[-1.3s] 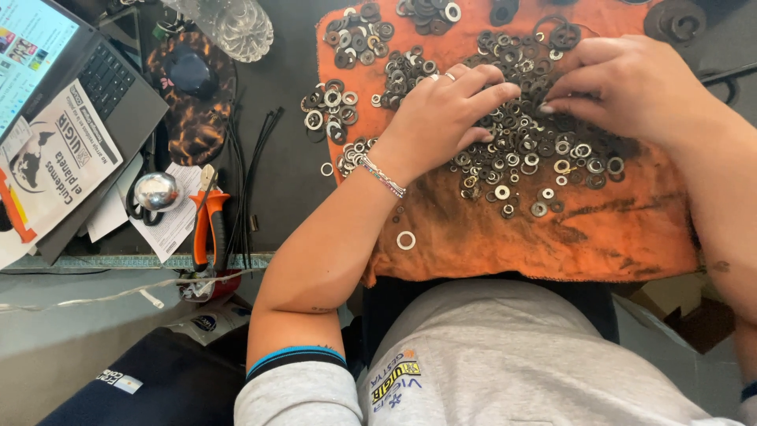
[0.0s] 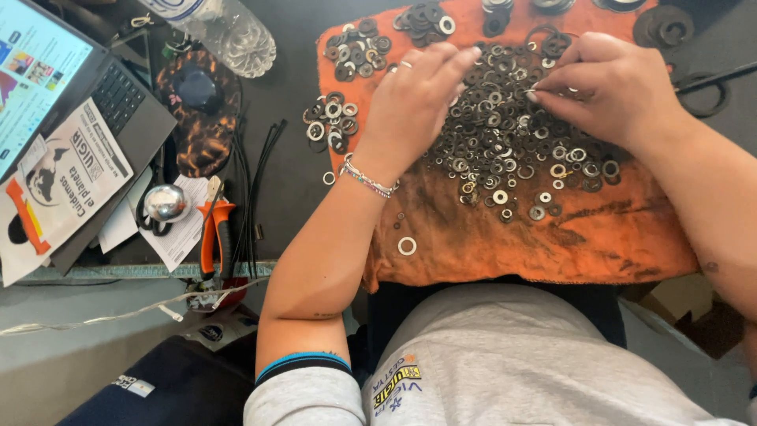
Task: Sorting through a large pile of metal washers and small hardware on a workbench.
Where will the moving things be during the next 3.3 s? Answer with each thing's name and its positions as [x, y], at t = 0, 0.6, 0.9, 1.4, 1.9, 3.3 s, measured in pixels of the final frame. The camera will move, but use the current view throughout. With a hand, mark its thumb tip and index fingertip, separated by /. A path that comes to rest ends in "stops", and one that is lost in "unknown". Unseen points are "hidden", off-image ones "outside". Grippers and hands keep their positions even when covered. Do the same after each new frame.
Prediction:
small metal washer: [531, 93] [565, 61] [567, 58] [584, 35] hidden hidden
left hand: [453, 84]/[473, 55] [414, 41]/[422, 13] [440, 68]/[456, 61] [464, 81]/[469, 71] [469, 84]/[477, 65] [456, 69]/[457, 42]
right hand: [535, 92]/[544, 90] [568, 63]/[579, 59] [572, 57]/[582, 51] [594, 30]/[599, 32] [566, 68]/[571, 60] [597, 38]/[607, 27]

